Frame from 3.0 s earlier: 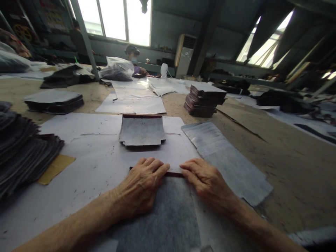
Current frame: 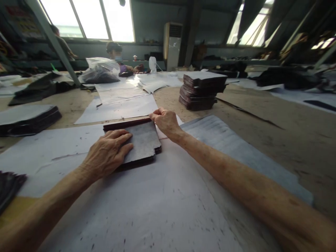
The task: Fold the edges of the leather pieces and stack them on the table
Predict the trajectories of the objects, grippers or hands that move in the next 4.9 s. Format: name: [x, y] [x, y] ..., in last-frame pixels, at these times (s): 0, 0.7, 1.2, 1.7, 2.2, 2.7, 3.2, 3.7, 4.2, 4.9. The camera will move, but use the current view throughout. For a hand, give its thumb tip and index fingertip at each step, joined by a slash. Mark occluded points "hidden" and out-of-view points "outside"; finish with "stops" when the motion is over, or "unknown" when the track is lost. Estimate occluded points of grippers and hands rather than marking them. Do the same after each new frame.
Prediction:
grey-backed maroon leather piece: [257, 165] [257, 165] [273, 169] [288, 179] [269, 165] [274, 171] [268, 171] [270, 171] [255, 155] outside
left hand: [132, 144]/[133, 137] [187, 179]/[191, 172] [229, 210]/[244, 208] [244, 209]/[260, 207] [264, 227]/[286, 211] [253, 218]/[268, 214] [267, 232]/[281, 228] [267, 233]/[285, 214] [254, 223]/[258, 209] [256, 230]/[252, 198]
right hand: [151, 114]/[154, 116] [268, 158]/[268, 151] [259, 189]/[258, 198] [288, 238]/[265, 199] [275, 181]/[278, 195] [292, 208]/[264, 198] [246, 192]/[259, 197] [265, 192]/[259, 192] [261, 172]/[262, 179] outside

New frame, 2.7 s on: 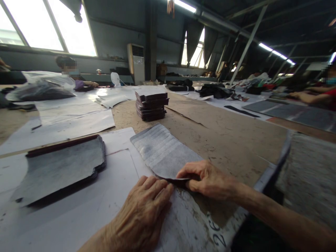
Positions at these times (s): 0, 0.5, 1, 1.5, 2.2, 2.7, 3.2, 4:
grey-backed maroon leather piece: [177, 161] [178, 162] [178, 162] [172, 152] [250, 126] [136, 236] outside outside
left hand: [165, 203]/[176, 195] [168, 209]/[177, 203] [173, 210]/[183, 191] [168, 206]/[172, 193] [168, 211]/[169, 186] [110, 183]/[118, 188] [56, 246]/[81, 223] [56, 241]/[86, 225]
right hand: [193, 185]/[179, 184] [172, 183]/[179, 183] [182, 179]/[178, 180] [179, 164]/[182, 169] [253, 106]/[255, 114] outside unknown

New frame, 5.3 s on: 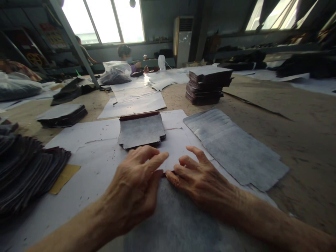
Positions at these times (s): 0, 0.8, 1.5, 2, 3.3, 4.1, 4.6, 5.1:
grey-backed maroon leather piece: [173, 217] [183, 208] [185, 207] [180, 207] [146, 204] [143, 206] [148, 198] [156, 199]
left hand: [159, 167]/[171, 158] [176, 172]/[191, 172] [174, 179]/[189, 172] [163, 169]/[170, 161] [138, 174]/[149, 178] [130, 175]/[140, 179] [129, 176]/[141, 177] [127, 177]/[140, 180]
right hand: [178, 177]/[169, 176] [212, 179]/[194, 174] [211, 175]/[192, 169] [209, 177]/[190, 171] [159, 177]/[150, 179] [157, 180]/[150, 185] [167, 175]/[154, 172] unknown

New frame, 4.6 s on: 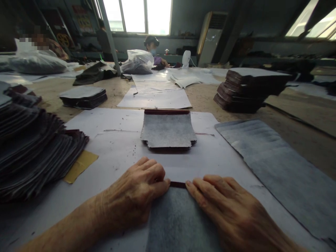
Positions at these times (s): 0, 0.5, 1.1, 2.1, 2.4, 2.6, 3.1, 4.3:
grey-backed maroon leather piece: [184, 225] [193, 231] [177, 230] [176, 232] [185, 238] [187, 239] outside [174, 131]
left hand: [156, 185]/[170, 190] [154, 187]/[168, 194] [148, 184]/[162, 186] [145, 199]/[156, 206] [147, 201]/[160, 202] [145, 200]/[159, 197] [151, 195]/[160, 198] [150, 107]/[149, 111]

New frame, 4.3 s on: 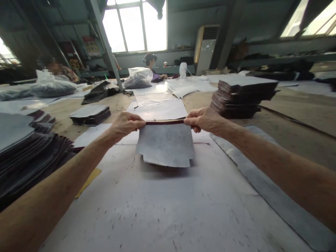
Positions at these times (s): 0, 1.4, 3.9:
grey-backed maroon leather piece: [278, 180] [278, 180] outside
left hand: [145, 122]/[145, 125] [168, 144]/[166, 132] [260, 179]/[243, 174]
right hand: [184, 121]/[188, 123] [260, 138]/[263, 135] unknown

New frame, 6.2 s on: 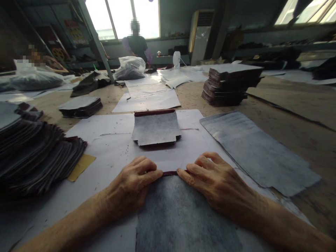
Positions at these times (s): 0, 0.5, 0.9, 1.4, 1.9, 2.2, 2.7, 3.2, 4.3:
grey-backed maroon leather piece: [178, 213] [168, 208] [162, 206] [157, 204] [162, 207] [163, 202] [162, 197] [162, 199] [200, 211]
left hand: [150, 174]/[167, 174] [152, 176]/[163, 180] [139, 174]/[155, 172] [142, 177]/[153, 177] [126, 188]/[150, 183] [141, 199]/[155, 186] [145, 194]/[155, 181] [142, 196]/[154, 181] [202, 175]/[209, 172]
right hand: [194, 176]/[179, 173] [181, 171]/[168, 175] [174, 177]/[163, 181] [167, 178]/[160, 182] [168, 180]/[153, 181] [172, 175]/[161, 171] [164, 170]/[151, 166] [164, 177]/[148, 167] [238, 192]/[216, 182]

